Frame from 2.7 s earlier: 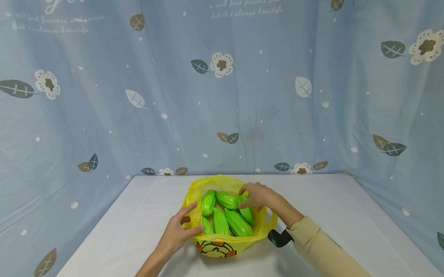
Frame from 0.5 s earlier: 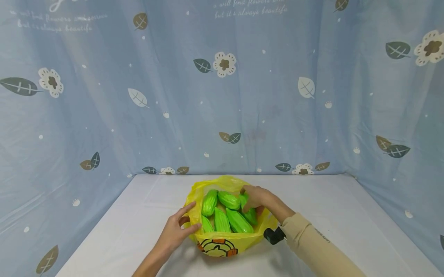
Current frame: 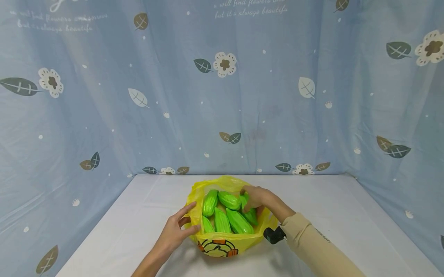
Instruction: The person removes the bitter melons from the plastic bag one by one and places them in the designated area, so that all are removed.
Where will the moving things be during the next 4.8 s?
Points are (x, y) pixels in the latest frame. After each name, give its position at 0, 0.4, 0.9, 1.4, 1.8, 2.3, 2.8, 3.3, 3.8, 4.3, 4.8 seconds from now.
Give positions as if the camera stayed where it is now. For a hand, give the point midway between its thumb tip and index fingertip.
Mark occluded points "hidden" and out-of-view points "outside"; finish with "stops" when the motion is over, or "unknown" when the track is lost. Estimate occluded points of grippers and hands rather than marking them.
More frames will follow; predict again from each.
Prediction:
green bitter melon: (248, 209) (248, 209) (248, 209) (248, 207) (249, 207) (248, 206) (249, 203) (255, 199) (266, 192) (277, 191) (284, 191)
right hand: (241, 204) (240, 204) (240, 203) (242, 202) (242, 200) (242, 200) (244, 197) (252, 191) (266, 185) (277, 183) (284, 184)

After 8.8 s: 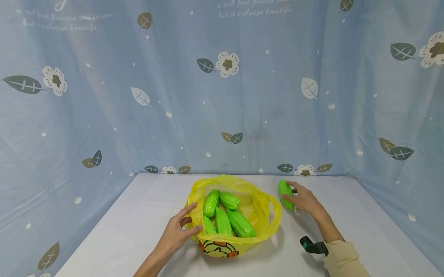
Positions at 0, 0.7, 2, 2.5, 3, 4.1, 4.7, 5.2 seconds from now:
right hand: (285, 191) (287, 192) (288, 190) (289, 187) (279, 177) (242, 184) (235, 197) (230, 205)

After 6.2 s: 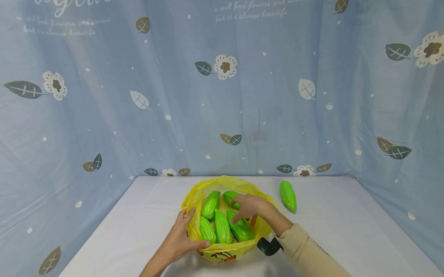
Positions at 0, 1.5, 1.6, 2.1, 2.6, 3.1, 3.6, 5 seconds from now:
green bitter melon: (240, 227) (240, 226) (240, 226) (240, 226) (240, 226) (239, 224) (239, 216) (258, 198)
left hand: (199, 225) (195, 220) (194, 219) (194, 217) (193, 218) (193, 219) stops
right hand: (229, 216) (228, 221) (228, 221) (228, 221) (228, 221) (228, 217) (229, 210) (251, 189)

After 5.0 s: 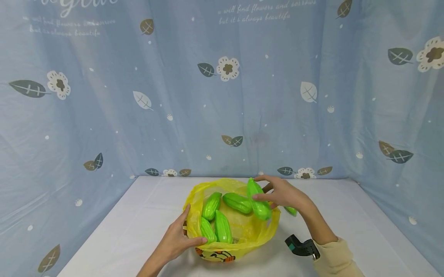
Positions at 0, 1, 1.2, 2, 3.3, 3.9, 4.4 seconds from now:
green bitter melon: (259, 200) (281, 200) (284, 200) (291, 198) (300, 194) (303, 195) (304, 196)
right hand: (252, 190) (276, 190) (279, 191) (286, 190) (299, 186) (303, 187) (304, 189)

